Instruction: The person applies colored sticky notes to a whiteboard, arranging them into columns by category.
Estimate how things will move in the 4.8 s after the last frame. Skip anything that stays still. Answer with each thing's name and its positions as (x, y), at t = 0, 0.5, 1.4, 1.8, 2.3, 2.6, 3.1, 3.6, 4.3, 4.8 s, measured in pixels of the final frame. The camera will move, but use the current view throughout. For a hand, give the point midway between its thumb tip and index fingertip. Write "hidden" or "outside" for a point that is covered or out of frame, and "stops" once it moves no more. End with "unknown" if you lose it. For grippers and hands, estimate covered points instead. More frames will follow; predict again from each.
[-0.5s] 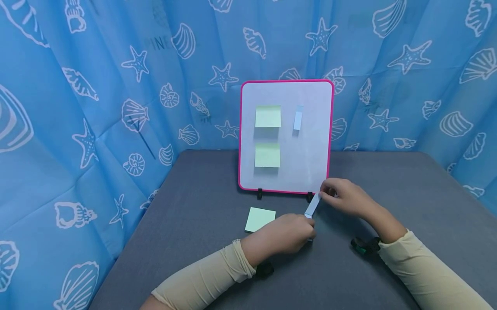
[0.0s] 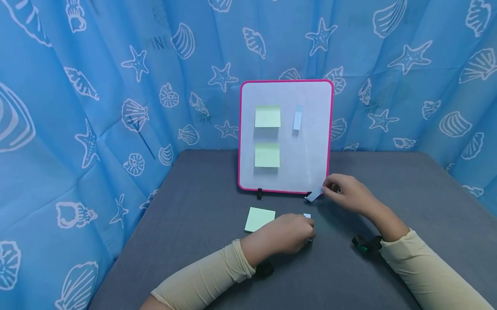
narrow light blue sticky note: (315, 195) (315, 193) (316, 159) (311, 143) (300, 142) (299, 144) (300, 148) (298, 152) stops
left hand: (315, 240) (315, 241) (318, 221) (312, 194) (294, 160) (297, 153) stops
right hand: (328, 191) (328, 190) (330, 159) (322, 145) (310, 146) (307, 149) (305, 157) (305, 156) (306, 147) (307, 149)

